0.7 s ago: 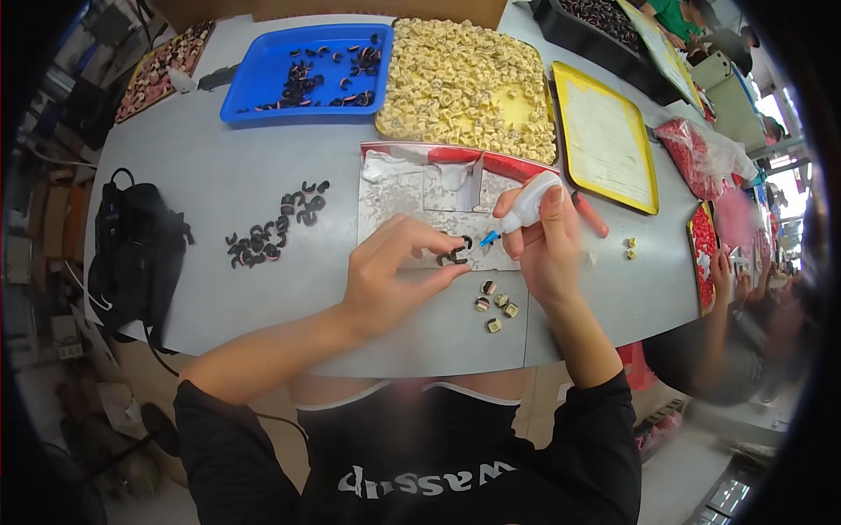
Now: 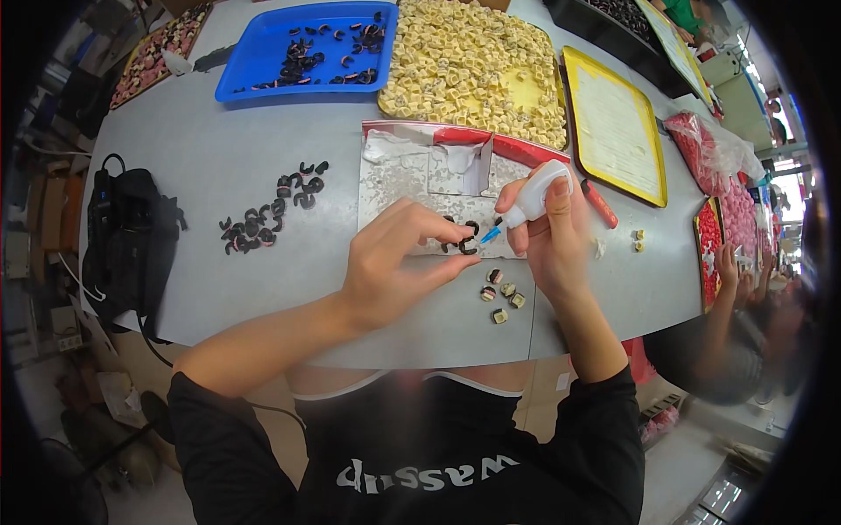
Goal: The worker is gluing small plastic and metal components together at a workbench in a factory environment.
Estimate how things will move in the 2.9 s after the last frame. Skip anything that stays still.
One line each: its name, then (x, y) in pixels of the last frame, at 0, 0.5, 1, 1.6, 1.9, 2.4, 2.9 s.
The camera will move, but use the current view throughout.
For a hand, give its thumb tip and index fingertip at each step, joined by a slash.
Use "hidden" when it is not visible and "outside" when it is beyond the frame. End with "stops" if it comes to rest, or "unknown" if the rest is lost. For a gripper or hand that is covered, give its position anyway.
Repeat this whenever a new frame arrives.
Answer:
white glue bottle with blue nozzle: (536, 194) (540, 194) (539, 193) (554, 183) (615, 168) (548, 229) (542, 227)
small black curved plastic piece: (467, 245) (465, 249) (468, 248) (465, 248) (441, 231) (422, 210) hidden
left hand: (467, 260)/(461, 235) (467, 262)/(459, 236) (470, 263)/(461, 237) (465, 263)/(455, 238) (438, 247)/(420, 223) (424, 221)/(415, 200) (417, 210)/(409, 190)
right hand: (566, 178)/(533, 180) (572, 178)/(538, 181) (568, 179)/(536, 177) (591, 171)/(554, 171) (633, 174)/(626, 161) (560, 237)/(579, 224) (620, 227)/(625, 221)

